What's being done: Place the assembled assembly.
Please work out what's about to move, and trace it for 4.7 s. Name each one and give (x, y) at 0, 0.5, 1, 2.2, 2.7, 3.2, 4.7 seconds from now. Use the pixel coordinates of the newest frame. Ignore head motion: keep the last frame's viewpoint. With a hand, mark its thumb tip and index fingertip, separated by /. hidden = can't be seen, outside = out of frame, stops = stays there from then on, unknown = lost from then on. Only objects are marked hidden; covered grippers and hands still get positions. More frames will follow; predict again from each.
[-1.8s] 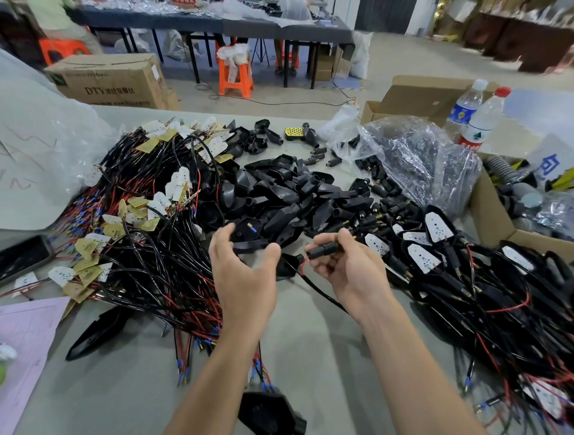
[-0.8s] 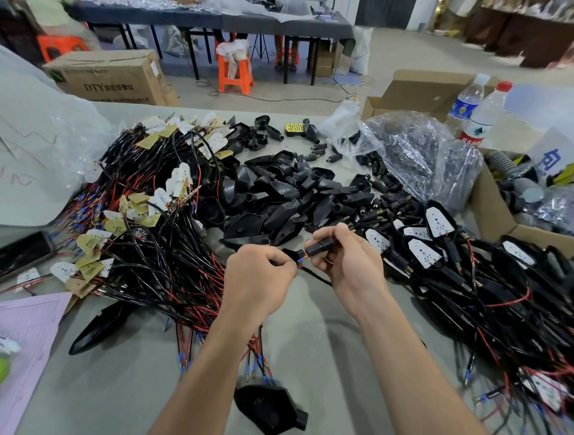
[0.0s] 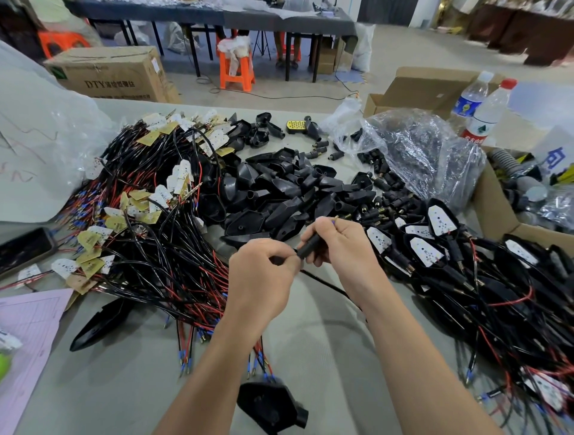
black stem connector with brass thread: (310, 246) (308, 241) (306, 242) (306, 249) (301, 255) (296, 257) (286, 264)
black lamp housing: (423, 342) (422, 340) (422, 337) (406, 334) (406, 333) (409, 335) hidden
black and red cable with white LED board: (321, 281) (316, 273) (311, 282) (306, 283) (304, 285) (305, 286) (260, 256)
left hand: (295, 258)/(305, 259) (296, 256)/(298, 250) (296, 253)/(295, 253) (290, 258)/(289, 256) (293, 262)/(290, 263) (300, 265)/(298, 269) (250, 253)/(256, 244)
right hand: (320, 224)/(305, 241) (317, 218)/(299, 224) (315, 216)/(295, 229) (309, 228)/(299, 242) (299, 249)/(297, 247) (294, 244)/(285, 247) (282, 271)/(271, 263)

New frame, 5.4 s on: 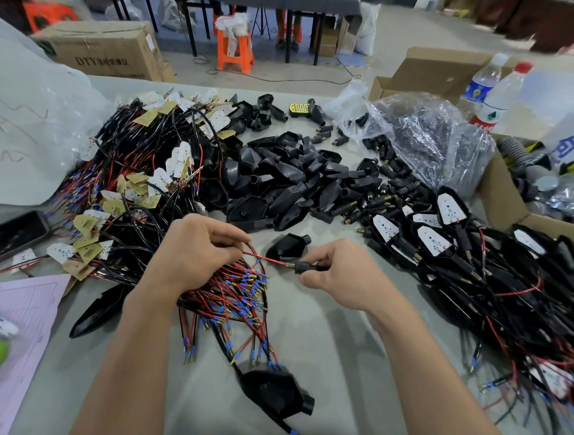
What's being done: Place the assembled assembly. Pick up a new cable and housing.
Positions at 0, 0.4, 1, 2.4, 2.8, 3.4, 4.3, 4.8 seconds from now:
black stem connector with brass thread: (304, 267) (312, 270) (356, 230) (340, 244) (335, 237) (340, 240) (335, 248) (323, 248)
black lamp housing: hidden (348, 317) (322, 260) (292, 262) (284, 254) (283, 252) (280, 255) (276, 256)
black and red cable with white LED board: (269, 260) (263, 235) (382, 186) (392, 226) (390, 220) (390, 222) (391, 222) (386, 229)
left hand: (237, 253)/(253, 239) (198, 194)/(182, 179) (333, 267)/(341, 255) (297, 255)/(303, 257) (289, 248)/(282, 247) (294, 251)/(291, 232) (295, 269)/(301, 240) (285, 267)/(294, 233)
right hand: (300, 276)/(296, 268) (313, 282)/(315, 289) (344, 228)/(342, 225) (350, 231)/(350, 239) (349, 226)/(348, 235) (351, 229)/(353, 239) (348, 239)/(355, 247) (354, 232)/(363, 269)

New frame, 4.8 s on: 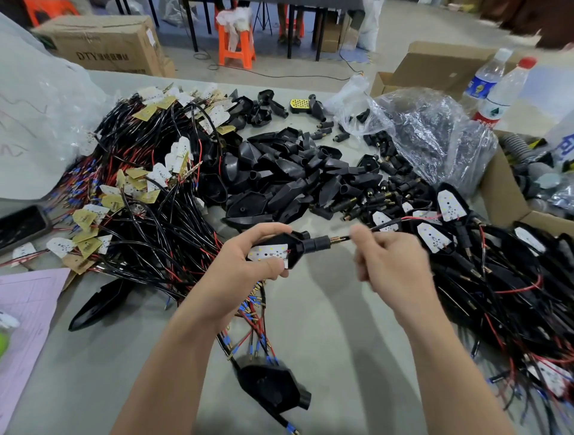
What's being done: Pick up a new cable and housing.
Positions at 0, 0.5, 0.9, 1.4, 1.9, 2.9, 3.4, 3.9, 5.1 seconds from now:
black stem connector with brass thread: (321, 243) (329, 253) (321, 260) (324, 262) (322, 270) (398, 241) (431, 258) (401, 282) (401, 282)
black lamp housing: (274, 251) (284, 240) (282, 241) (282, 237) (282, 245) (360, 221) (404, 238) (372, 259) (372, 259)
black and red cable with white LED board: (384, 225) (415, 273) (404, 285) (403, 295) (400, 303) (429, 258) hidden hidden hidden
left hand: (283, 262)/(292, 229) (270, 243)/(263, 226) (265, 235)/(266, 237) (263, 235)/(267, 242) (274, 239)/(295, 235) (355, 217)/(363, 216) (334, 243)/(339, 223) (215, 244)/(210, 226) (214, 227)/(209, 196)
right hand: (353, 228)/(361, 265) (311, 253)/(321, 253) (304, 258)/(312, 255) (305, 262)/(321, 273) (303, 270)/(310, 278) (418, 252)/(420, 265) (431, 270)/(429, 247) (299, 261)/(291, 240) (231, 223)/(220, 229)

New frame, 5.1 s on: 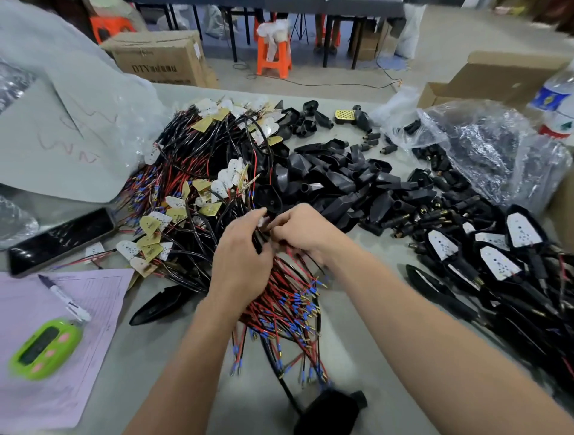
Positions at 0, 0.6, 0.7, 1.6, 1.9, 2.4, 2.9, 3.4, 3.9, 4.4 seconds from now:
black and red cable with white LED board: (267, 231) (344, 162) (354, 171) (372, 221) (331, 239) (333, 253) (337, 242) (327, 250) (415, 220) (389, 215)
left hand: (267, 239)/(263, 208) (245, 233)/(222, 207) (252, 229)/(236, 207) (362, 277)/(374, 234) (319, 213)/(336, 213) (262, 198)/(277, 193) (283, 188)/(291, 182) (311, 192)/(328, 198) (339, 260)/(340, 237) (334, 269)/(345, 246)
right hand: (283, 236)/(271, 240) (370, 181)/(358, 173) (367, 200)/(364, 186) (355, 248)/(351, 245) (355, 282)/(342, 281) (391, 282)/(379, 281) (390, 272)/(377, 265) (361, 293)/(359, 292) (407, 231)/(404, 236) (383, 229)/(380, 234)

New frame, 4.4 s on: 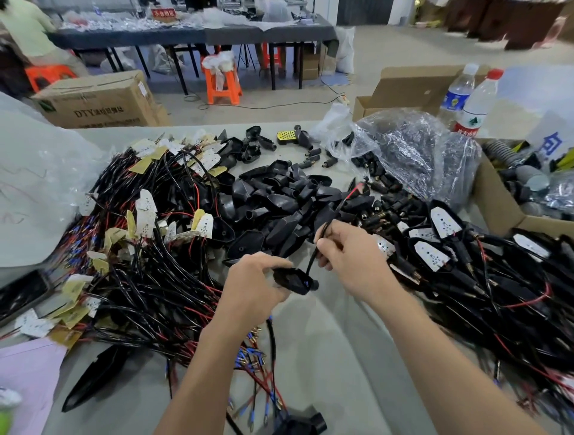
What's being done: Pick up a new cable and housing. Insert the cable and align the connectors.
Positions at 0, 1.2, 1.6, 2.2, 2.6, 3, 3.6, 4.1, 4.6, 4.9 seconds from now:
black lamp housing: (294, 280) (208, 233) (227, 248) (254, 253) (273, 257) (301, 270) (282, 283) (286, 281) (293, 294) (298, 296)
black and red cable with white LED board: (325, 230) (320, 259) (325, 263) (316, 259) (309, 247) (313, 264) (320, 280) (365, 267) (317, 259) (307, 236)
left hand: (286, 290)/(293, 265) (201, 238)/(221, 227) (226, 256)/(226, 241) (300, 263)/(308, 252) (275, 253)/(280, 247) (309, 268)/(311, 244) (279, 296)/(292, 259) (276, 267)/(282, 274) (301, 280)/(298, 283) (304, 280)/(304, 282)
right hand: (323, 243)/(319, 248) (373, 271)/(358, 266) (378, 270)/(369, 262) (333, 255)/(329, 252) (389, 229)/(384, 230) (321, 255)/(312, 256) (306, 283)/(295, 270) (307, 282)/(298, 269) (314, 270)/(311, 252) (349, 237)/(339, 241)

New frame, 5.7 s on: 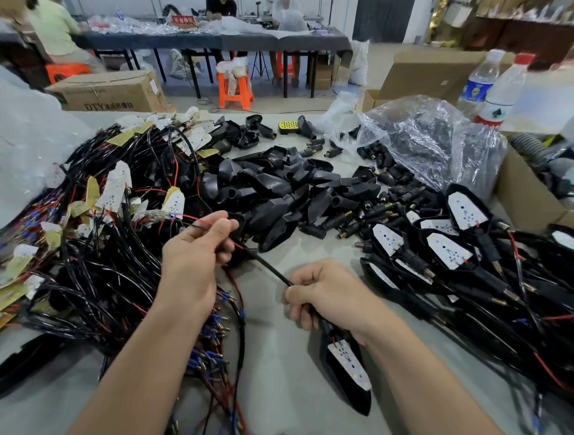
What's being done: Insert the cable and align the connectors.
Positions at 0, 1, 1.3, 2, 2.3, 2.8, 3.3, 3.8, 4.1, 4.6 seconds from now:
black lamp housing: (345, 370) (333, 396) (332, 399) (333, 402) (337, 406) (334, 406) (333, 407) (336, 411) stops
black and red cable with white LED board: (265, 263) (258, 342) (259, 342) (256, 352) (257, 354) (257, 352) (256, 354) (256, 357) (270, 343) (278, 335)
black stem connector with brass thread: (313, 231) (295, 241) (300, 249) (330, 252) (317, 253) (326, 226) (323, 227) (311, 236) (302, 236) (296, 249)
left hand: (224, 222)/(228, 217) (273, 258)/(278, 256) (272, 253)/(278, 251) (273, 257)/(280, 251) (284, 255)/(288, 238) (287, 259)/(295, 249) (285, 260)/(291, 239) (281, 258)/(284, 251) (292, 253)/(279, 233) (297, 263)/(292, 253)
right hand: (287, 298)/(292, 307) (299, 255)/(292, 230) (313, 261)/(298, 242) (315, 256)/(320, 258) (315, 261)/(300, 254) (334, 224)/(326, 217) (328, 227)/(317, 217) (316, 233)/(305, 226) (306, 235)/(298, 228) (301, 235)/(291, 242)

